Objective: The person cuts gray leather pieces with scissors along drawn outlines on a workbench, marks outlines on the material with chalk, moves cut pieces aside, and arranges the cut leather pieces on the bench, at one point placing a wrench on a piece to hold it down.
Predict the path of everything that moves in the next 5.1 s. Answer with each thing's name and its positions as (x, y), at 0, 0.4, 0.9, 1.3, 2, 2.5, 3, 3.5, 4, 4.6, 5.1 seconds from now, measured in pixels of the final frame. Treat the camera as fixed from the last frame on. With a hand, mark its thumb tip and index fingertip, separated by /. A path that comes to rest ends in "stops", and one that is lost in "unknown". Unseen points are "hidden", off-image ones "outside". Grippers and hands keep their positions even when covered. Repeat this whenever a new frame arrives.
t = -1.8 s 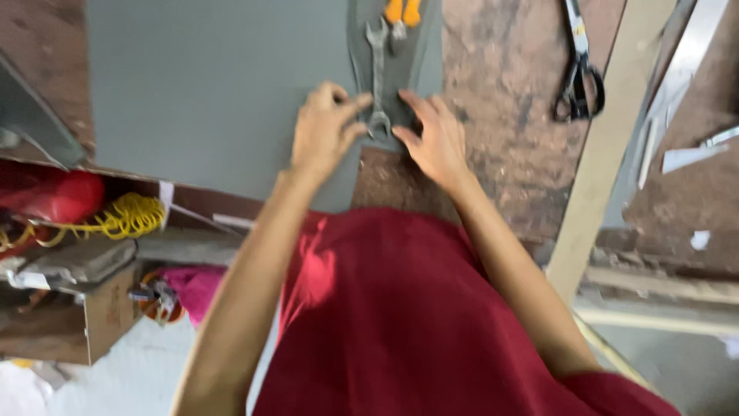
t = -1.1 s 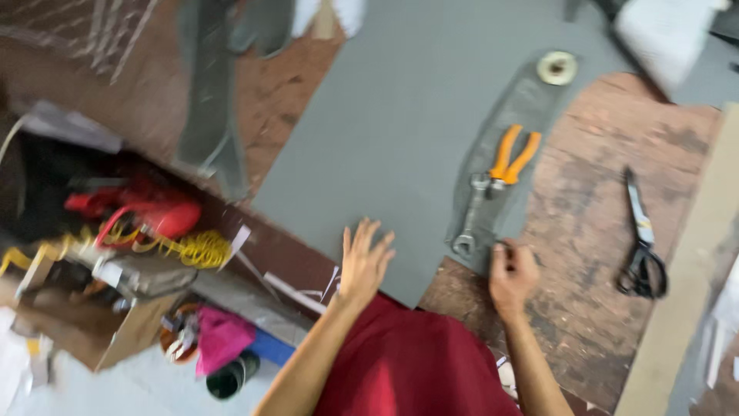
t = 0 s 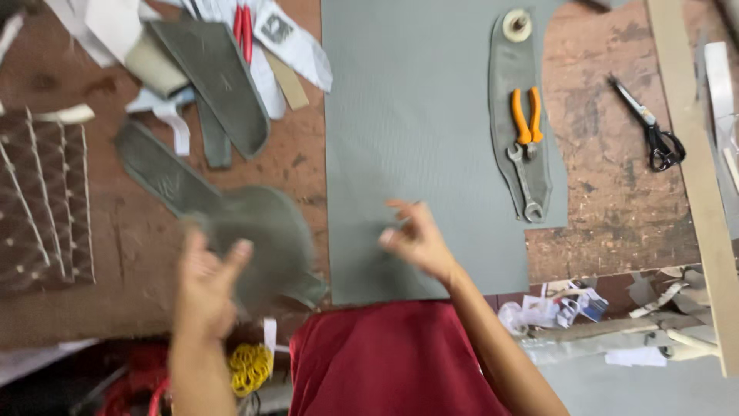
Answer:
long gray leather piece with chalk marks: (261, 245) (372, 214) (374, 159) (375, 157) (359, 173) (356, 201) (358, 194) (356, 157) (359, 156) (359, 199) (360, 189)
left hand: (247, 248)/(227, 220) (343, 167)/(314, 105) (337, 81)/(338, 46) (301, 76)/(309, 54) (348, 154)/(352, 113) (342, 164)/(340, 123) (348, 200)/(342, 146) (346, 199)/(343, 144) (347, 198)/(343, 147) (342, 196)/(339, 147) (353, 291)/(377, 243)
right hand: (388, 236)/(390, 207) (370, 288)/(366, 260) (384, 257)/(387, 247) (382, 277)/(386, 260) (361, 285)/(385, 257) (361, 297)/(387, 267) (364, 300)/(381, 271) (364, 302)/(381, 268) (363, 304)/(379, 269) (365, 310)/(378, 276) (371, 306)/(381, 275)

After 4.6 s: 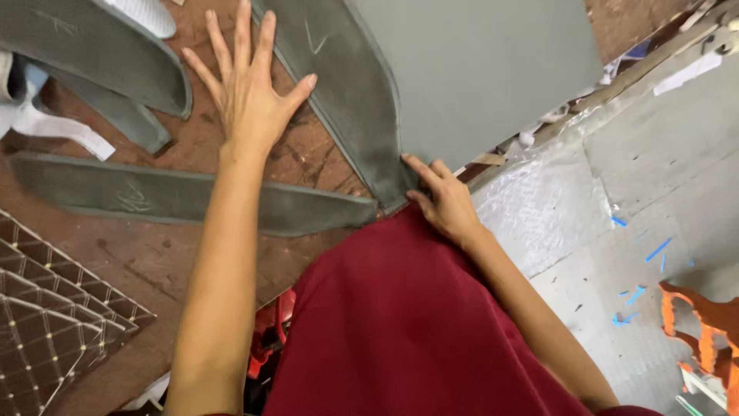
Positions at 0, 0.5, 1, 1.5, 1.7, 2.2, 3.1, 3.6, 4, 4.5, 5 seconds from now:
long gray leather piece with chalk marks: (337, 75) (331, 60) (337, 70) (306, 28) (297, 24) (296, 22) (310, 40) stops
wide curved gray leather piece with chalk marks: (87, 40) (87, 40) (87, 40) (87, 40) (87, 40) (87, 40) (87, 40) outside (366, 54) outside outside
left hand: (313, 82)/(268, 13) (389, 184)/(387, 118) (386, 199)/(385, 121) (342, 107)/(298, 27) (323, 82)/(270, 10) (315, 54)/outside (35, 61)/outside outside (320, 34)/outside outside outside
right hand: (411, 194)/(407, 154) (416, 188)/(410, 151) (410, 187)/(398, 150) (408, 183)/(396, 146) (406, 181)/(397, 143) (396, 167)/(390, 122) (429, 119)/(427, 95) (415, 113)/(425, 63) (394, 96)/(378, 72) (453, 116)/(454, 112) (458, 106)/(470, 90)

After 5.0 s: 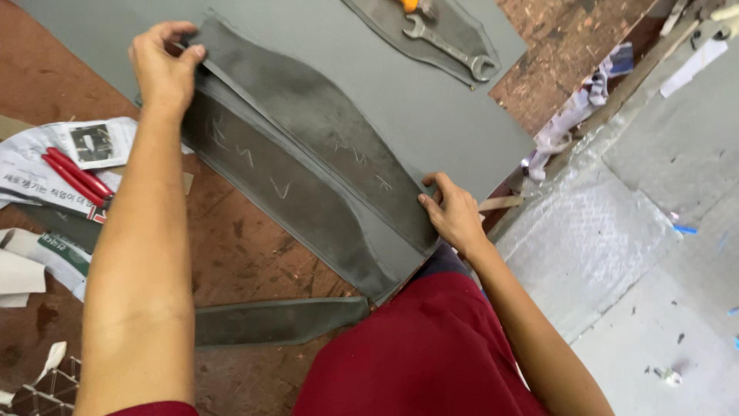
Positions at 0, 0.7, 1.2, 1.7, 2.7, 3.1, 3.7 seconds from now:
wide curved gray leather piece with chalk marks: (323, 127) (329, 136) (338, 142) (330, 162) stops
narrow gray leather piece with chalk marks: (58, 225) (58, 225) (58, 225) (58, 225) (47, 296) (190, 288) (326, 149)
left hand: (204, 47)/(194, 19) (204, 62)/(198, 45) unknown
right hand: (422, 198)/(429, 182) (428, 237)/(421, 196) (430, 251)/(428, 204) (448, 225)/(453, 196) (343, 275)/(337, 262) (275, 284)/(271, 280) (449, 209)/(449, 191)

